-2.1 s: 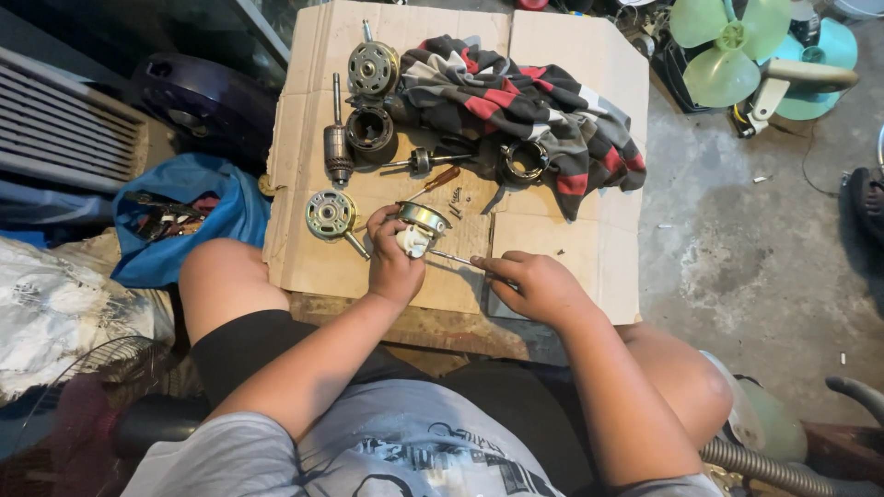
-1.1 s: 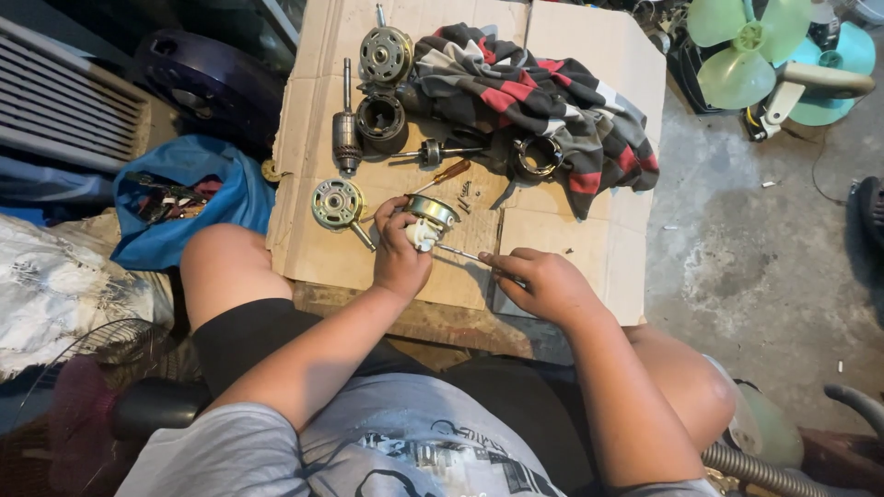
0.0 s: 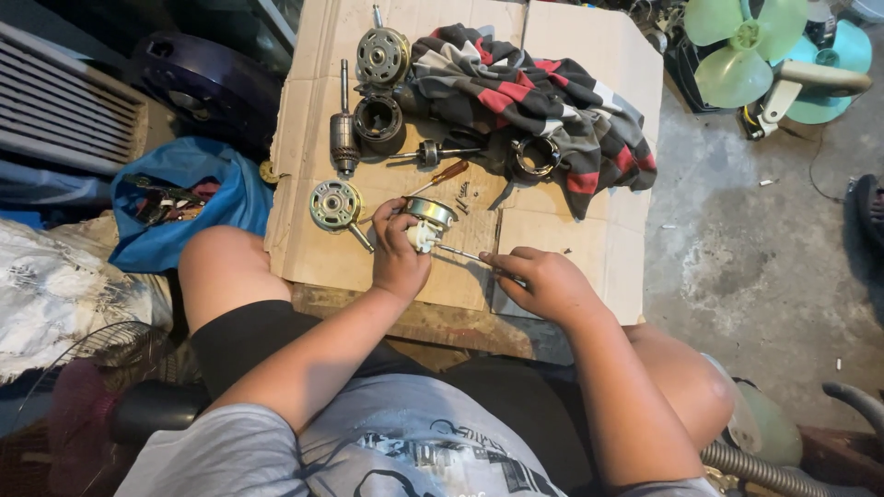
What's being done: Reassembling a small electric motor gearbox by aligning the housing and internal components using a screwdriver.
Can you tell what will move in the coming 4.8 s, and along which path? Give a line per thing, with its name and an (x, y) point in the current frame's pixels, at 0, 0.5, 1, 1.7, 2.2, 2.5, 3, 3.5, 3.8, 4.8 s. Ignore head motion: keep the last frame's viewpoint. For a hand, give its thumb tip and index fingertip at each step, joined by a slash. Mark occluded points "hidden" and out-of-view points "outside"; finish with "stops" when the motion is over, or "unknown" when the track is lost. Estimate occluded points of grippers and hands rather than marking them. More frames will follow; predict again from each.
metal motor housing with white gearbox: (428, 221) (429, 222) (429, 221) (429, 221) (423, 226) (418, 224) (412, 219) (417, 214) (423, 222) (393, 207)
green-handled screwdriver: (486, 262) (487, 263) (487, 263) (483, 259) (478, 263) (470, 263) (459, 266) stops
left hand: (420, 235)/(412, 228) (420, 237)/(413, 230) (420, 237)/(414, 230) (417, 233)/(412, 231) (417, 247)/(410, 235) (408, 238)/(402, 230) (404, 233)/(399, 226) (395, 217)/(379, 205) (407, 207)/(419, 214) (404, 235)/(394, 232)
right hand: (501, 278)/(490, 264) (501, 280)/(490, 264) (501, 279)/(490, 265) (497, 270)/(494, 266) (490, 281)/(480, 268) (483, 281)/(470, 265) (471, 283)/(459, 265) (465, 278)/(455, 260) (461, 281)/(451, 263) (460, 285)/(453, 266)

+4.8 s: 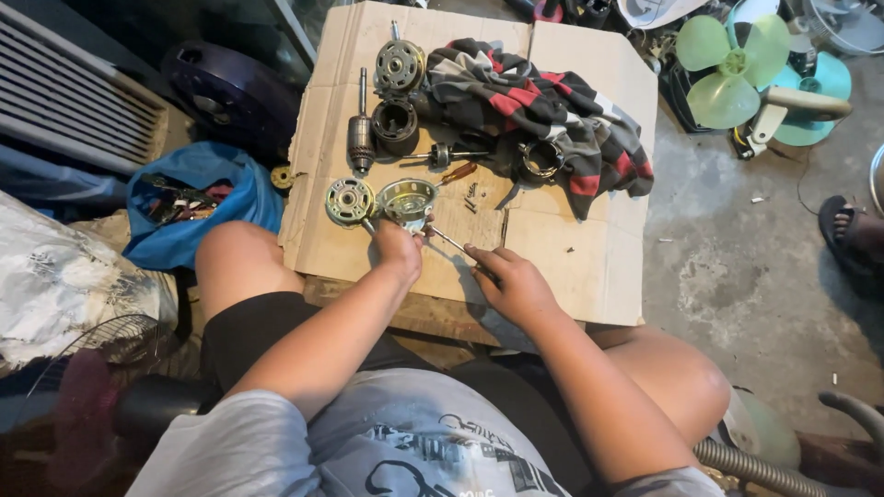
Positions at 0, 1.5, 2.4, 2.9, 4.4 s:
left hand: (416, 232)/(407, 229) (408, 229)/(408, 219) (422, 224)/(421, 217) (418, 241)/(410, 227) (429, 242)/(416, 221)
right hand: (472, 273)/(466, 254) (477, 271)/(468, 253) (473, 270)/(466, 258) (479, 268)/(484, 253) (475, 251)/(473, 281)

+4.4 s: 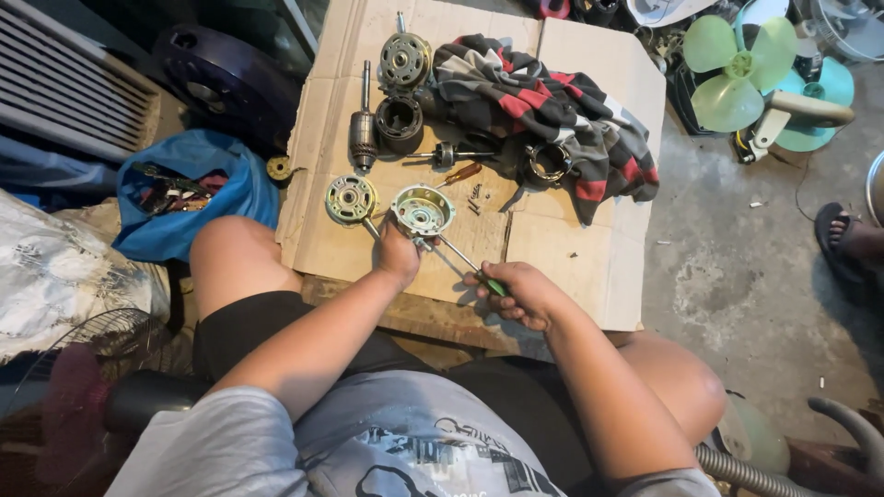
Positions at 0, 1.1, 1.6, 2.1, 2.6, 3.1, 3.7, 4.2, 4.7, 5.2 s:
metal motor housing with white gearbox: (421, 214) (419, 209) (420, 210) (406, 198) (425, 177) (439, 190) (438, 190) (437, 189) (441, 191) (451, 194)
green-handled screwdriver: (477, 272) (484, 256) (483, 267) (505, 257) (507, 245) (499, 243) (493, 242) (491, 243) (494, 242) (501, 242)
left hand: (431, 243)/(419, 221) (424, 228)/(422, 219) (418, 218)/(425, 214) (386, 199)/(408, 197) (399, 183)/(413, 191) (402, 194)/(414, 188) (416, 195)/(416, 187) (415, 194)/(415, 187) (421, 194)/(421, 187) (435, 197)/(434, 193)
right hand: (481, 256)/(478, 286) (486, 266)/(491, 255) (483, 265)/(486, 275) (511, 255)/(505, 269) (513, 262)/(512, 237) (501, 260)/(500, 235) (497, 258)/(497, 237) (496, 258)/(496, 237) (499, 257)/(498, 236) (503, 257)/(503, 237)

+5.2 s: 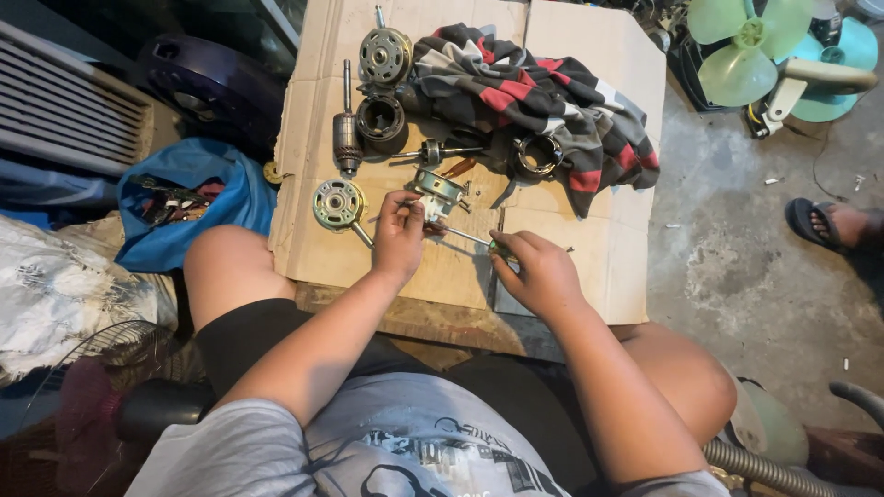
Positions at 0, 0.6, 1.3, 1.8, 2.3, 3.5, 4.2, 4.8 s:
metal motor housing with white gearbox: (438, 196) (434, 197) (436, 196) (439, 194) (437, 195) (442, 201) (429, 194) (343, 149)
green-handled screwdriver: (490, 244) (482, 248) (487, 251) (503, 238) (495, 239) (503, 245) (496, 245) (467, 247)
left hand: (421, 201)/(420, 197) (418, 203)/(417, 198) (422, 204)/(420, 199) (421, 206)/(421, 199) (418, 207)/(419, 200) (438, 216)/(431, 212) (411, 206)/(414, 200) (313, 157)/(321, 147)

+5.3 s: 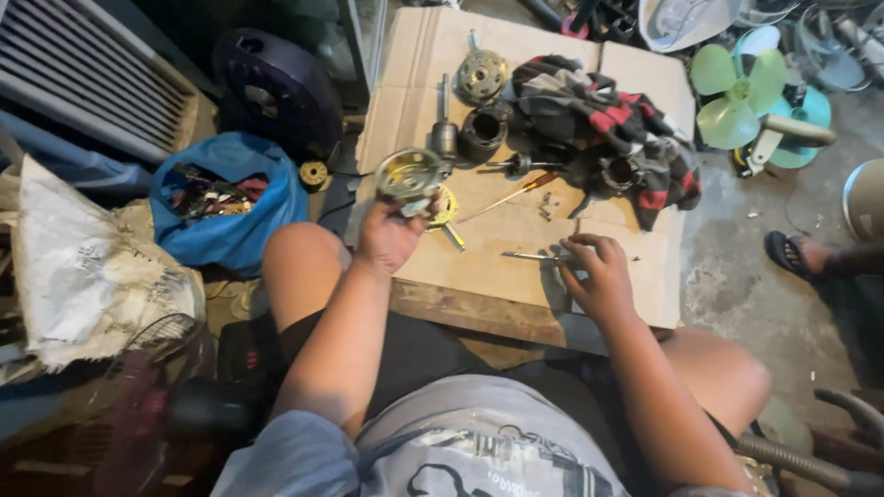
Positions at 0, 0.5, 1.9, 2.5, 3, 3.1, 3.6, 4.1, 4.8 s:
metal motor housing with white gearbox: (410, 181) (370, 173) (394, 196) (434, 215) (448, 226) stops
green-handled screwdriver: (555, 258) (534, 259) stops
small rotor with shaft: (519, 164) (519, 164) (501, 184) (512, 229) (481, 233) (476, 234) (473, 239) (473, 240) (453, 225)
left hand: (401, 197)/(409, 175) (369, 197)/(366, 172) (357, 194)/(381, 177) (417, 233)/(427, 193) (452, 257)/(446, 210) (453, 263)/(452, 212) (457, 263)/(452, 209) (449, 270)/(447, 215) (418, 216)/(453, 219)
right hand: (561, 263)/(563, 243) (461, 262)/(461, 231) (507, 197)/(500, 173) (504, 248)/(515, 208) (475, 249)/(483, 220) (472, 250)/(478, 221) (475, 253)/(477, 225) (469, 248)/(476, 232) (479, 225)/(473, 207)

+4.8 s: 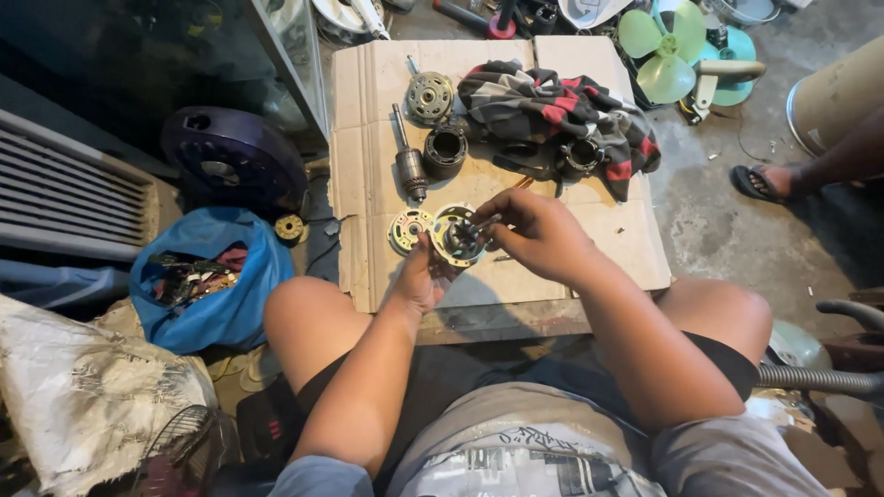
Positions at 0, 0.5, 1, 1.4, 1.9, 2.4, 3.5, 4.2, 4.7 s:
metal motor housing with white gearbox: (456, 236) (382, 221) (378, 221) (389, 221) (419, 231) (425, 240) (422, 243) (424, 245) (457, 254)
small rotor with shaft: (466, 233) (383, 214) (376, 212) (387, 213) (424, 223) (433, 231) (442, 221) (440, 226) (492, 238)
perforated motor end cover with side rod: (412, 232) (412, 232) (419, 239) (447, 236) (485, 185) (447, 206) (427, 229) (428, 232) (476, 246)
left hand: (420, 229)/(453, 226) (346, 212)/(377, 201) (344, 221)/(368, 209) (356, 219)/(379, 206) (393, 231)/(405, 208) (403, 231)/(411, 206) (396, 240)/(411, 206) (391, 230)/(424, 209) (438, 249)/(449, 223)
right hand: (494, 228)/(483, 212) (479, 228)/(472, 207) (453, 256)/(453, 248) (481, 247)/(488, 242) (517, 211)/(520, 199) (484, 227)/(488, 215) (461, 255)/(467, 240) (472, 252)/(468, 243) (485, 286)/(481, 214)

